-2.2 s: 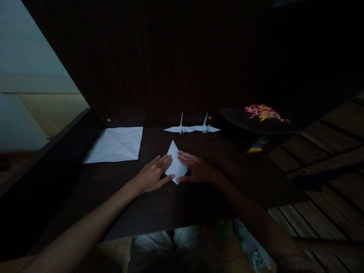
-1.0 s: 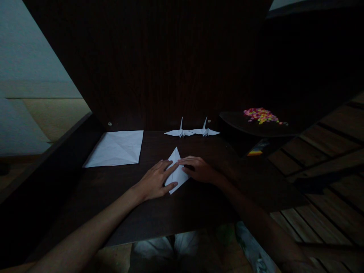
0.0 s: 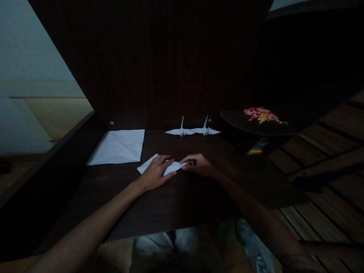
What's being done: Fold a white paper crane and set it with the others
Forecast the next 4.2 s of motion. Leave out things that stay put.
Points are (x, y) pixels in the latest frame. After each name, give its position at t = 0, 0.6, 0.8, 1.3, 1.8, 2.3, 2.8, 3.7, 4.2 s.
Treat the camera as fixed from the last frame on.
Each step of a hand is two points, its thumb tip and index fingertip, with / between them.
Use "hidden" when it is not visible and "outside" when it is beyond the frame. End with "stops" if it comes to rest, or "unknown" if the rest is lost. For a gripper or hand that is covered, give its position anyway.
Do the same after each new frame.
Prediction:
partly folded white origami paper: (170, 168) (168, 169) (169, 169) (164, 185) (165, 190) (167, 194) (173, 177) (173, 179) (172, 185)
left hand: (176, 173)/(176, 161) (175, 173)/(177, 162) (175, 173)/(178, 161) (177, 166)/(176, 165) (181, 167)/(179, 171) (181, 170)/(177, 173) (166, 153)/(169, 156) (175, 161)/(172, 165) (175, 162)/(170, 168)
right hand: (182, 168)/(180, 164) (182, 169)/(180, 165) (181, 169)/(180, 164) (181, 164)/(179, 155) (180, 162)/(180, 162) (179, 166)/(179, 164) (177, 165)/(179, 168) (178, 166)/(182, 169) (175, 169)/(178, 173)

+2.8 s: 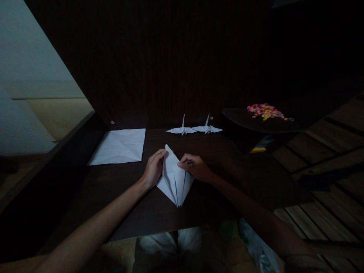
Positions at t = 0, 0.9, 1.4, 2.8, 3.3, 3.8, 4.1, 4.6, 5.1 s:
partly folded white origami paper: (175, 177) (175, 179) (174, 185) (174, 186) (175, 187) (178, 189) stops
left hand: (167, 152)/(170, 155) (177, 161)/(174, 164) (177, 161)/(171, 167) (173, 157)/(171, 163) (174, 158)/(173, 162) (177, 162)/(177, 164) (177, 160)/(177, 165) (175, 158)/(173, 159) (173, 156)/(174, 157)

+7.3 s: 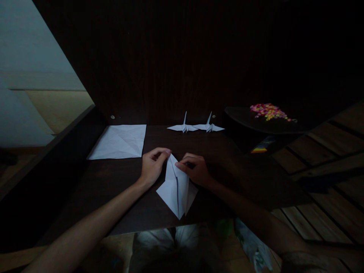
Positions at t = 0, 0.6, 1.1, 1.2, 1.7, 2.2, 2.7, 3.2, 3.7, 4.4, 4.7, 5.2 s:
partly folded white origami paper: (176, 187) (176, 187) (176, 187) (174, 189) (176, 190) (179, 190) (177, 187) (177, 183) (176, 179) (178, 175) (178, 165) (177, 168)
left hand: (169, 151)/(171, 152) (165, 147)/(171, 154) (171, 153)/(172, 155) (170, 153)/(172, 155) (173, 153)/(172, 155) (179, 158)/(177, 161) (178, 158)/(175, 158) (175, 156)/(172, 159) (175, 157)/(175, 157) (174, 155)/(173, 154) (175, 158)/(174, 156) (174, 158)/(173, 161)
right hand: (177, 164)/(178, 169) (178, 163)/(179, 168) (177, 164)/(179, 169) (176, 164)/(178, 170) (177, 164)/(178, 167) (179, 161)/(180, 166) (179, 162)/(181, 167) (179, 162)/(179, 166) (178, 163)/(177, 164) (179, 160)/(181, 163) (184, 153)/(185, 156) (179, 160)/(180, 159)

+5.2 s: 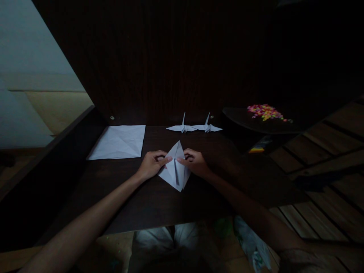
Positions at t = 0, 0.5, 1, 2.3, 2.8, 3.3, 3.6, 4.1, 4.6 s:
partly folded white origami paper: (176, 168) (174, 171) (173, 175) stops
left hand: (173, 158)/(172, 160) (170, 166)/(167, 167) (171, 167)/(163, 169) (170, 167)/(164, 169) (171, 167)/(163, 170) (169, 169)/(169, 168) (169, 171)/(169, 167) (170, 180)/(167, 177) (171, 183)/(174, 177)
right hand: (178, 160)/(179, 159) (178, 165)/(181, 166) (177, 167)/(184, 169) (176, 168)/(183, 171) (176, 168)/(182, 171) (177, 171)/(177, 169) (177, 173)/(175, 168) (179, 173)/(184, 174) (175, 184)/(178, 179)

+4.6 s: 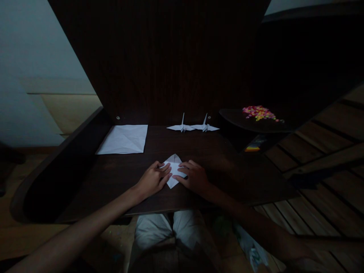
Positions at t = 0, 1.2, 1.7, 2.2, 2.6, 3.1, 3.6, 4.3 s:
left hand: (170, 176)/(174, 171) (169, 175)/(172, 171) (171, 156)/(173, 156) (172, 157)/(171, 157) (168, 169)/(175, 166) (174, 178)/(175, 166) (175, 184)/(175, 166) (176, 183)/(178, 166)
right hand: (174, 178)/(177, 173) (173, 187)/(177, 173) (173, 186)/(176, 171) (177, 169)/(182, 166) (182, 166)/(176, 167) (176, 179)/(176, 167) (178, 184)/(176, 165) (181, 178)/(175, 165)

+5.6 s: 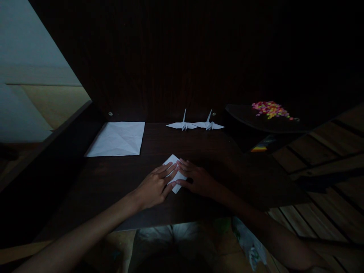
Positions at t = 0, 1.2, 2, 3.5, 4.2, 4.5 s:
partly folded white origami paper: (176, 174) (174, 173) (174, 170) (173, 157) (171, 161) (172, 160)
left hand: (175, 185)/(181, 170) (168, 173)/(166, 157) (171, 162)/(168, 158) (169, 154)/(173, 153) (168, 158)/(166, 145) (168, 158)/(166, 145)
right hand: (177, 184)/(174, 169) (183, 169)/(178, 161) (179, 164)/(176, 152) (183, 155)/(181, 148) (181, 163)/(175, 157) (180, 163)/(174, 154)

